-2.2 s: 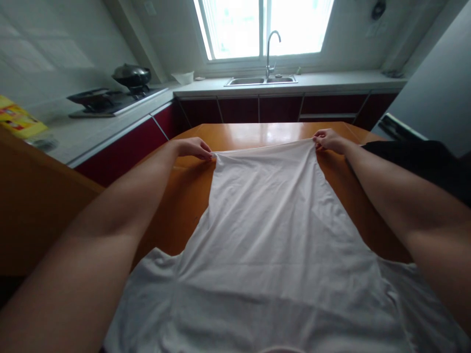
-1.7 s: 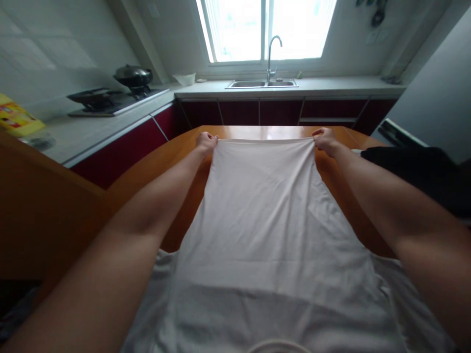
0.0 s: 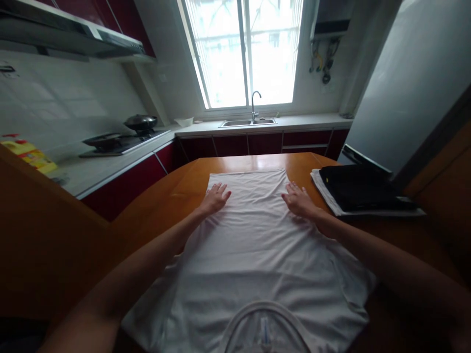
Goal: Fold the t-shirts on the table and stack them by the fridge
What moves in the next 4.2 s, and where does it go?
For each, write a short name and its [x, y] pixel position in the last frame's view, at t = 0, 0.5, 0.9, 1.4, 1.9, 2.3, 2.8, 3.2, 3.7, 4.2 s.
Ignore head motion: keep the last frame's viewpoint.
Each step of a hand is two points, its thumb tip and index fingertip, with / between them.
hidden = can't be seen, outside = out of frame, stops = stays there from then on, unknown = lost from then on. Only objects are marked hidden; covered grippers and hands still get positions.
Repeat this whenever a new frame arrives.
white t-shirt: [256, 233] [258, 238] [257, 235] [256, 239] [255, 239] [255, 239] [256, 257] [255, 248] [256, 254] [254, 254]
left hand: [230, 192]/[227, 185] [228, 177]/[224, 173] [224, 171]/[222, 166] [196, 254]/[196, 234] [206, 260]/[206, 239] [225, 256]/[226, 233] [231, 267]/[236, 243] [263, 206]/[262, 196] [261, 204]/[259, 194] [238, 185]/[236, 180]
right hand: [283, 193]/[285, 184] [276, 174]/[280, 169] [276, 167]/[281, 162] [312, 234]/[308, 217] [321, 242]/[316, 225] [315, 240]/[310, 222] [306, 245]/[302, 228] [264, 208]/[266, 195] [282, 178]/[286, 174] [283, 192]/[284, 183]

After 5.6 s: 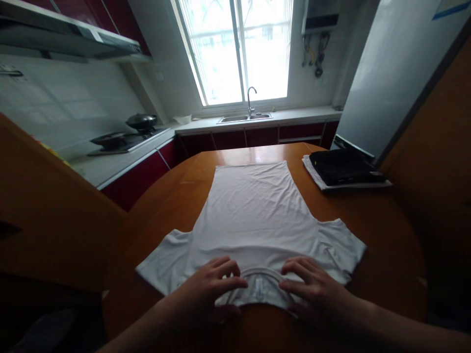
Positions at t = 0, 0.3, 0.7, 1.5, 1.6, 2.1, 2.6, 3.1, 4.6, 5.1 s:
white t-shirt: [255, 218] [255, 222] [255, 230] [254, 224] [255, 223] [256, 223] [257, 220] [258, 222] [256, 223] [255, 224]
left hand: [239, 308]/[247, 291] [231, 307]/[233, 312] [227, 331]/[232, 335] [237, 235]/[240, 216] [240, 226]/[241, 211] [221, 221]/[222, 209] [153, 252]/[146, 258] [155, 261]/[145, 268] [208, 230]/[213, 216] [209, 232]/[216, 217]
right hand: [292, 303]/[279, 290] [296, 308]/[295, 315] [298, 319]/[302, 331] [280, 224]/[281, 207] [277, 220]/[282, 205] [280, 220]/[282, 206] [280, 226]/[279, 215] [281, 226]/[279, 215] [251, 270]/[240, 260] unknown

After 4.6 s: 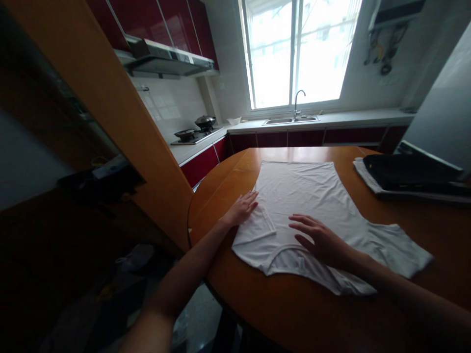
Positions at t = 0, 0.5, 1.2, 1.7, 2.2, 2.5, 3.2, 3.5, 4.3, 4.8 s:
left hand: [257, 203]/[260, 194] [259, 204]/[264, 195] [270, 216]/[271, 204] [259, 205]/[260, 205] [259, 203]/[260, 200] [267, 211]/[270, 202] [268, 216]/[270, 205] [267, 215]/[270, 203] [247, 205]/[247, 204] [246, 203]/[246, 204]

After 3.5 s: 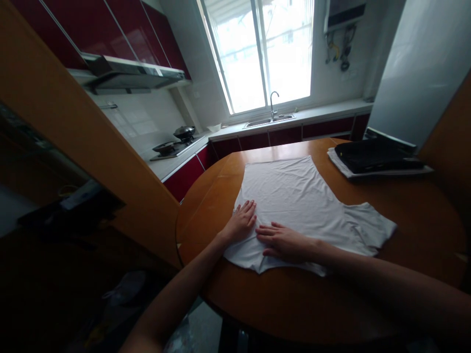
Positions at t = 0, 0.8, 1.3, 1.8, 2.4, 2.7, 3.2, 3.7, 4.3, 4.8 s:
left hand: [255, 216]/[257, 205] [235, 211]/[235, 210] [233, 209]/[234, 210] [233, 204]/[235, 207] [244, 205]/[246, 208] [249, 206]/[250, 209] [256, 209]/[256, 212] [255, 209]/[255, 212] [313, 224]/[318, 219] [316, 216]/[329, 208]
right hand: [263, 255]/[256, 244] [264, 256]/[255, 243] [263, 256]/[254, 243] [263, 256]/[254, 243] [267, 232]/[261, 225] [329, 196]/[327, 192] [379, 221]/[383, 220] [324, 205]/[322, 200] [326, 195]/[326, 196] [327, 199]/[325, 200]

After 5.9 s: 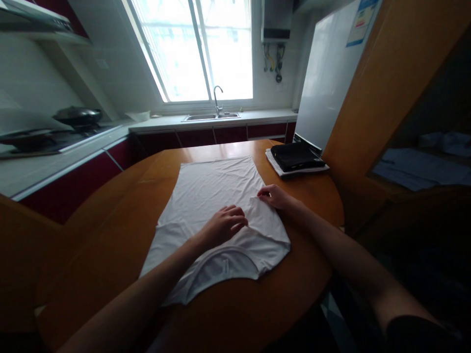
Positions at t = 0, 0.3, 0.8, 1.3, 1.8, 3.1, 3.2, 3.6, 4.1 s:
left hand: [246, 225]/[247, 228] [246, 228]/[246, 231] [249, 225]/[249, 230] [263, 197]/[262, 199] [271, 200]/[268, 200] [194, 224]/[196, 208] [197, 227]/[200, 210] [244, 216]/[253, 209] [257, 203]/[256, 203]
right hand: [261, 198]/[258, 199] [263, 193]/[262, 194] [289, 244]/[286, 238] [293, 249]/[286, 246] [297, 257]/[287, 243] [263, 200]/[262, 187] [263, 202]/[260, 190] [276, 192]/[271, 193] [272, 198]/[271, 201]

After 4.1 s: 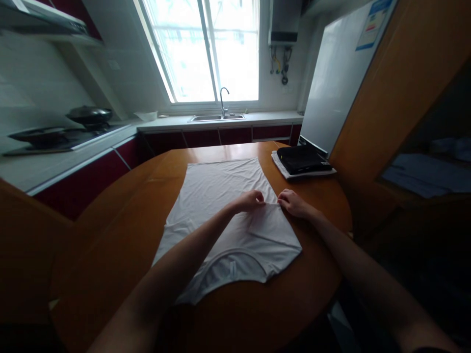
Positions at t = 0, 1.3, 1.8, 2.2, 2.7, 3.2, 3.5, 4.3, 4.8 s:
white t-shirt: [227, 208] [229, 208] [229, 209] [229, 209] [229, 209] [226, 212] [227, 213] [227, 223] [228, 214]
right hand: [278, 200]/[278, 204] [274, 210]/[272, 196] [263, 217]/[263, 202] [252, 225]/[258, 206] [255, 220]/[258, 204] [292, 266]/[282, 259] [295, 265]/[287, 264] [303, 258]/[302, 264] [265, 202]/[271, 203]

